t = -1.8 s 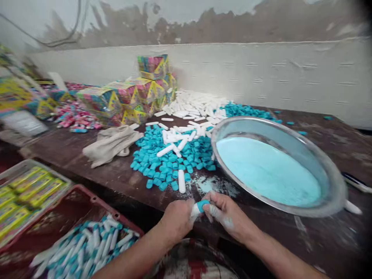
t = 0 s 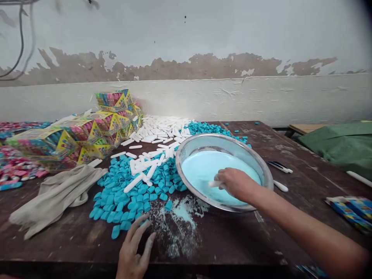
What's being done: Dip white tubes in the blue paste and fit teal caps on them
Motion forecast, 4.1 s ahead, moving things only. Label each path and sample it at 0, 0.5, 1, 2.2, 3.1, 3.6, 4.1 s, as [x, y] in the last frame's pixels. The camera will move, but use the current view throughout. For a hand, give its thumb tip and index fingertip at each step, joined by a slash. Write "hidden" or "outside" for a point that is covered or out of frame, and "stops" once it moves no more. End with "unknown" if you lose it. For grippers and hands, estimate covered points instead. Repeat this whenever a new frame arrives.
white tube: [216, 184] [206, 185] hidden [217, 179] [214, 173] [129, 224] [128, 223]
left hand: [153, 236]/[153, 223] [151, 234]/[151, 222] [151, 235]/[152, 224] [208, 190]/[207, 179] [212, 179]/[211, 174] [129, 222]/[133, 220] [127, 225]/[130, 224]
right hand: [222, 186]/[220, 188] [206, 188]/[202, 189] [214, 187]/[212, 191] [222, 185]/[219, 185] [212, 171]/[217, 177] [165, 194]/[164, 201] [155, 202]/[155, 198]

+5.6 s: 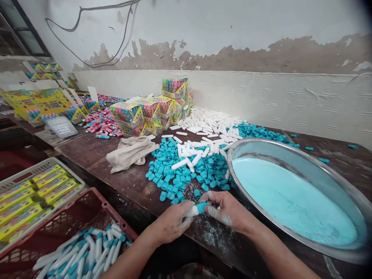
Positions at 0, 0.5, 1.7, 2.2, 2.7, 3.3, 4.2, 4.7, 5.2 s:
white tube: [191, 212] [201, 218] [188, 213] [200, 222] [111, 250] hidden hidden hidden hidden
white tube: [180, 164] [180, 164] [180, 164] [180, 164] [180, 164] [182, 162] [280, 203] [258, 195] [258, 195]
teal cap collar: [201, 208] [208, 215] [195, 208] [206, 218] [120, 244] hidden hidden hidden hidden
teal cap: hidden hidden [205, 204] [210, 217] [125, 239] hidden hidden hidden hidden
left hand: [191, 218]/[193, 219] [202, 222]/[199, 214] [195, 214]/[189, 212] [199, 222]/[197, 219] [118, 261]/[117, 253] [178, 167]/[180, 165] [205, 218]/[212, 208] [203, 218]/[209, 208] [203, 218]/[208, 210]
right hand: [206, 208]/[205, 210] [216, 217]/[214, 219] [206, 203]/[208, 204] [208, 218]/[211, 218] [208, 226]/[204, 220] [209, 225]/[208, 226] [292, 207]/[287, 209] [260, 200]/[255, 200] [276, 204]/[272, 209]

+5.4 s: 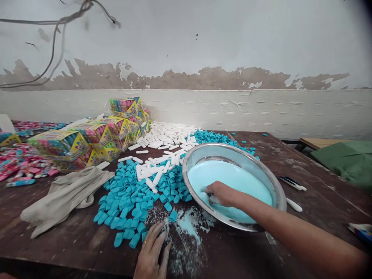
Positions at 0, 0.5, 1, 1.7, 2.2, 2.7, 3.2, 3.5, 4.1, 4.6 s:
white tube: [212, 197] [215, 196] [220, 194] [225, 191] [191, 206] [105, 236] [116, 228] [117, 235] [151, 248] [103, 249]
left hand: [166, 245]/[169, 233] [166, 245]/[169, 233] [170, 239]/[175, 228] [224, 195]/[224, 195] [193, 214]/[197, 212] [113, 236]/[118, 231] [122, 229]/[126, 224] [124, 236]/[129, 232] [154, 256]/[156, 252] [112, 245]/[115, 246]
right hand: [214, 200]/[211, 203] [223, 198]/[221, 203] [226, 198]/[224, 199] [244, 198]/[239, 196] [243, 209]/[231, 200] [175, 252]/[166, 249] [144, 234]/[136, 237] [168, 214]/[164, 217] [151, 250]/[152, 254] [140, 231]/[140, 228]

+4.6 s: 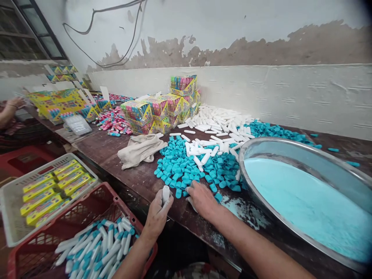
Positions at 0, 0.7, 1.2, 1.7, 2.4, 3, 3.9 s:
white tube: [166, 196] [192, 202] [209, 222] [217, 228] [191, 208] [197, 216] hidden
teal cap collar: hidden [201, 206] [220, 219] [227, 226] [200, 202] [206, 210] hidden
teal cap: hidden hidden hidden hidden [219, 197] [223, 206] hidden
left hand: [172, 196]/[172, 198] [201, 208]/[200, 206] [207, 231]/[207, 233] [215, 233]/[214, 229] [198, 210]/[194, 212] [202, 216]/[198, 217] unknown
right hand: [189, 197]/[188, 194] [207, 209]/[202, 209] [222, 222]/[221, 219] [231, 230]/[232, 228] [220, 196]/[220, 199] [221, 206]/[222, 206] [227, 229]/[222, 220]

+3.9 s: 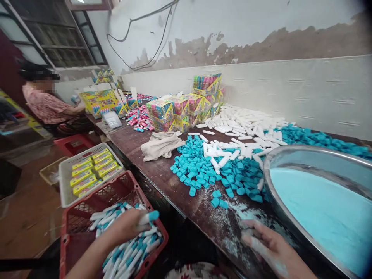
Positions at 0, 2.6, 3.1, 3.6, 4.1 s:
white tube: hidden outside outside outside [336, 231]
right hand: [242, 236]/[238, 227] outside outside outside [357, 243]/[339, 234]

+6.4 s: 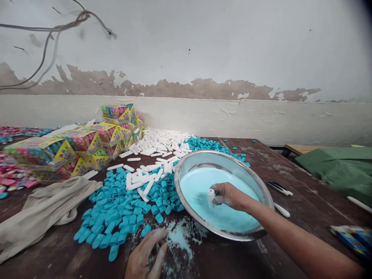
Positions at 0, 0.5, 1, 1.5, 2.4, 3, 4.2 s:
white tube: [212, 198] [221, 200] [223, 199] [178, 192] [98, 245] [106, 251] [151, 254]
teal cap collar: hidden hidden hidden hidden hidden [139, 222] [158, 243]
left hand: [166, 246]/[168, 234] [220, 206]/[217, 204] [219, 206]/[219, 201] [177, 197]/[179, 194] [103, 244]/[108, 242] [110, 253]/[116, 247] [154, 259]/[156, 261]
right hand: [217, 203]/[213, 202] [232, 205]/[223, 197] [227, 198]/[231, 205] [190, 202]/[191, 197] [139, 223]/[133, 228] [142, 234]/[141, 235] [154, 244]/[160, 244]

